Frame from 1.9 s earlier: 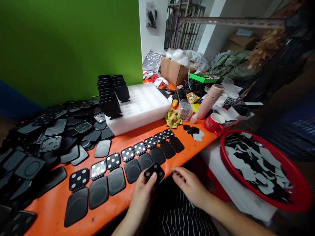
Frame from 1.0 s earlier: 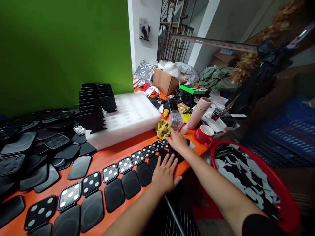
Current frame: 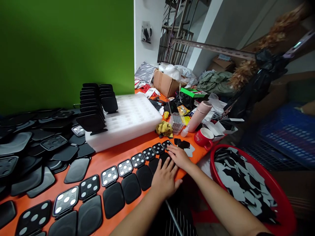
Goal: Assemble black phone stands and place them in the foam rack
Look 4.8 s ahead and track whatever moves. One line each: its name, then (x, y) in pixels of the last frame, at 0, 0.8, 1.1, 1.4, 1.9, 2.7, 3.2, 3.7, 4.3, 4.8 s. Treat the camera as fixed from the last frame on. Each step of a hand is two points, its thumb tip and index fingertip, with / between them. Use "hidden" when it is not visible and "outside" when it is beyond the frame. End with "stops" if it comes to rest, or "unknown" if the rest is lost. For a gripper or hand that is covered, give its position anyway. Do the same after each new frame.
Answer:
small white glue bottle: (185, 132) (185, 132) (175, 135) (176, 134) (176, 137) (176, 136) (176, 136) (178, 137) (177, 137) (167, 139)
right hand: (170, 151)/(166, 149) (189, 127)/(183, 130) (174, 132)/(176, 131) (175, 131)/(174, 133) (175, 132)/(173, 135) (175, 132)/(172, 135) (174, 132)/(172, 135) (178, 132)/(175, 136) (175, 133)/(172, 137) (164, 136)/(164, 140)

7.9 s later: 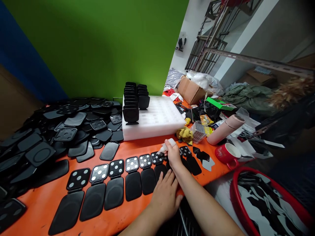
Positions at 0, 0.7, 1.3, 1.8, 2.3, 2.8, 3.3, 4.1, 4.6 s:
small white glue bottle: (168, 144) (154, 148) (142, 151) (139, 149) (128, 155) (122, 153) (113, 157) (106, 154) (81, 167)
left hand: (184, 195)/(182, 175) (149, 195)/(156, 185) (149, 195)/(156, 185) (149, 196)/(156, 186) (130, 203)/(137, 193) (119, 204)/(126, 197) (109, 209)/(116, 201) (104, 206)/(111, 202) (87, 209)/(93, 209)
right hand: (167, 140)/(164, 145) (151, 145)/(151, 148) (138, 149)/(138, 152) (135, 146)/(137, 149) (123, 152)/(124, 156) (117, 153)/(120, 154) (107, 156)/(108, 160) (99, 153)/(102, 156) (69, 170)/(76, 169)

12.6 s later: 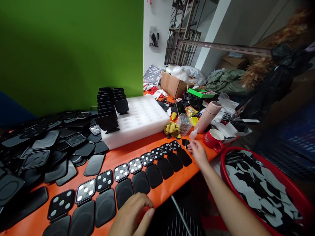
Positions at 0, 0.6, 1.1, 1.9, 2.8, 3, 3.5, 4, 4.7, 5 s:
thin black square pad: hidden hidden hidden hidden (188, 142) (176, 143) stops
left hand: (154, 211)/(157, 206) (160, 208)/(165, 190) (160, 208)/(163, 191) (162, 206)/(166, 191) (193, 171)/(187, 155) stops
right hand: (191, 143)/(192, 141) (177, 155)/(175, 150) unknown

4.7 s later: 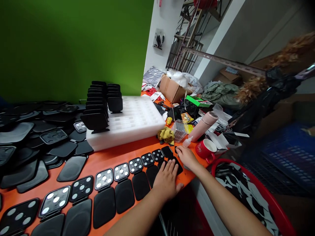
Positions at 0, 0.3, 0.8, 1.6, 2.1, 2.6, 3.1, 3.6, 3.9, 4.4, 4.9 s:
thin black square pad: hidden (191, 160) (191, 160) (194, 167) (199, 168) (198, 174) (164, 154) (158, 157) (157, 157) stops
left hand: (185, 186)/(179, 165) (184, 185)/(179, 165) (184, 184)/(178, 166) (183, 186)/(183, 173) (173, 191)/(171, 173) stops
right hand: (178, 149)/(176, 151) (187, 164)/(186, 158) (171, 159)/(165, 156) (189, 170)/(190, 163) (191, 171)/(195, 170) (193, 170)/(199, 170) (163, 153)/(168, 154) (160, 155)/(165, 156) (159, 155)/(164, 156) (158, 155)/(164, 157) (161, 162)/(158, 159)

